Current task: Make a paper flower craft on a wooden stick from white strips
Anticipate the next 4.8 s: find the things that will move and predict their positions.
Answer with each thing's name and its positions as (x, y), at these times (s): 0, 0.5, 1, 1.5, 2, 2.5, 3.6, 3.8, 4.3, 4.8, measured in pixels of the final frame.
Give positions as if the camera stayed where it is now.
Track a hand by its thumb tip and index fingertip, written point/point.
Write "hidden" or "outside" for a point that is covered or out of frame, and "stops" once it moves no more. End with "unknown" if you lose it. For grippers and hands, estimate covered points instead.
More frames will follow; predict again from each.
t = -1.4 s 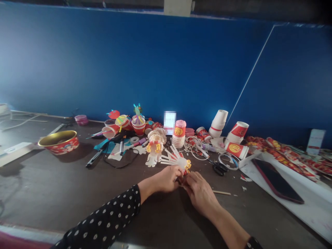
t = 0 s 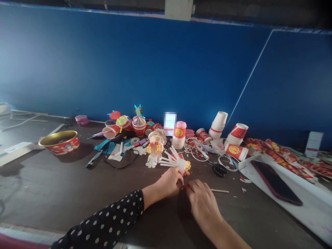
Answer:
thin wooden stick: (216, 190) (214, 189) (214, 187) (213, 185) (215, 186) (213, 185) (211, 182) stops
left hand: (181, 186)/(183, 189) (176, 185)/(183, 182) (176, 182)/(180, 180) (183, 184)/(182, 183) (183, 183)/(183, 184) (182, 181)/(183, 185) (177, 179)/(182, 179) (179, 178)/(182, 181) (180, 175)/(180, 179) (180, 177)/(181, 178)
right hand: (189, 190)/(184, 192) (189, 189)/(184, 187) (188, 187)/(183, 185) (187, 185)/(182, 184) (197, 192)/(183, 181) (190, 191)/(183, 186) (188, 185)/(183, 182) (188, 185)/(182, 180) (192, 186)/(183, 178) (194, 185)/(186, 178)

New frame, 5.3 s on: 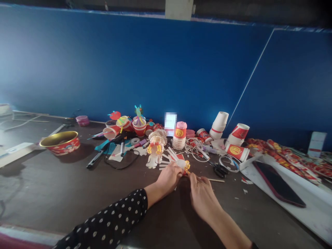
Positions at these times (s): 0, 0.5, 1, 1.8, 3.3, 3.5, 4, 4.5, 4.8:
thin wooden stick: (213, 180) (215, 181) (213, 181) (193, 176) (215, 179) stops
right hand: (197, 187)/(188, 177) (197, 186)/(188, 176) (194, 183)/(187, 175) (202, 176)/(198, 179) (190, 174)/(185, 174) (188, 174)/(183, 175) (189, 173)/(184, 175) (188, 174)/(184, 176) (188, 172)/(183, 171)

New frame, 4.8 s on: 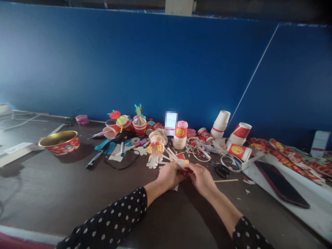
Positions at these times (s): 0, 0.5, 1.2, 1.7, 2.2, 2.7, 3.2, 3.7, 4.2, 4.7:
thin wooden stick: (218, 181) (218, 181) (218, 181) (218, 181) (218, 181) (218, 181) (200, 183) (226, 196) (224, 194) (220, 192)
left hand: (184, 175)/(184, 174) (184, 174)/(184, 174) (186, 174)/(187, 172) (185, 174)/(187, 174) (183, 175)/(183, 176) (183, 194)/(181, 177) (179, 194)/(179, 186) (181, 189)/(181, 185) (182, 187)/(181, 189) (181, 185)/(183, 189)
right hand: (190, 173)/(184, 171) (193, 173)/(189, 171) (191, 173)/(187, 171) (189, 171)/(185, 169) (188, 169)/(183, 167) (196, 173)/(191, 161) (202, 180)/(202, 184) (191, 184)/(190, 188) (189, 187)/(188, 191) (184, 189)/(184, 190)

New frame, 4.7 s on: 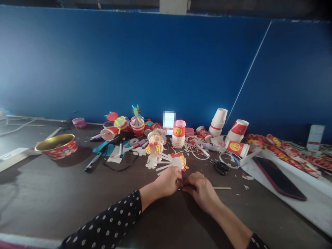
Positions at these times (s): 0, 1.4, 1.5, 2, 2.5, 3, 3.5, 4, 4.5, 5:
left hand: (181, 184)/(182, 188) (179, 185)/(181, 190) (180, 186)/(181, 191) (178, 187)/(182, 189) (178, 185)/(182, 188) (182, 185)/(182, 187) (180, 185)/(181, 189) (180, 184)/(182, 188) (180, 183)/(181, 186) (178, 178)/(181, 181)
right hand: (184, 187)/(184, 189) (186, 186)/(185, 189) (186, 186)/(185, 189) (188, 186)/(185, 189) (186, 191)/(184, 196) (187, 190)/(185, 196) (189, 193)/(184, 190) (189, 192)/(184, 192) (188, 189)/(184, 190) (188, 188)/(184, 186)

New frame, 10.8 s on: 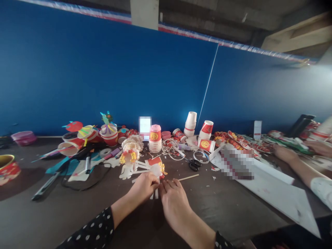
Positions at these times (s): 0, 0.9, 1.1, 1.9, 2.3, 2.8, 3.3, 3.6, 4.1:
left hand: (158, 184)/(157, 190) (159, 184)/(155, 192) (158, 184)/(155, 190) (153, 182)/(155, 189) (153, 182)/(156, 186) (155, 181)/(155, 188) (154, 180)/(156, 185) (154, 180)/(157, 184) (146, 180)/(152, 180)
right hand: (163, 193)/(159, 187) (162, 193)/(159, 185) (162, 192)/(159, 184) (164, 190)/(158, 180) (163, 192)/(157, 182) (160, 187)/(156, 183) (160, 185)/(156, 182) (159, 190)/(155, 183) (160, 187)/(155, 179)

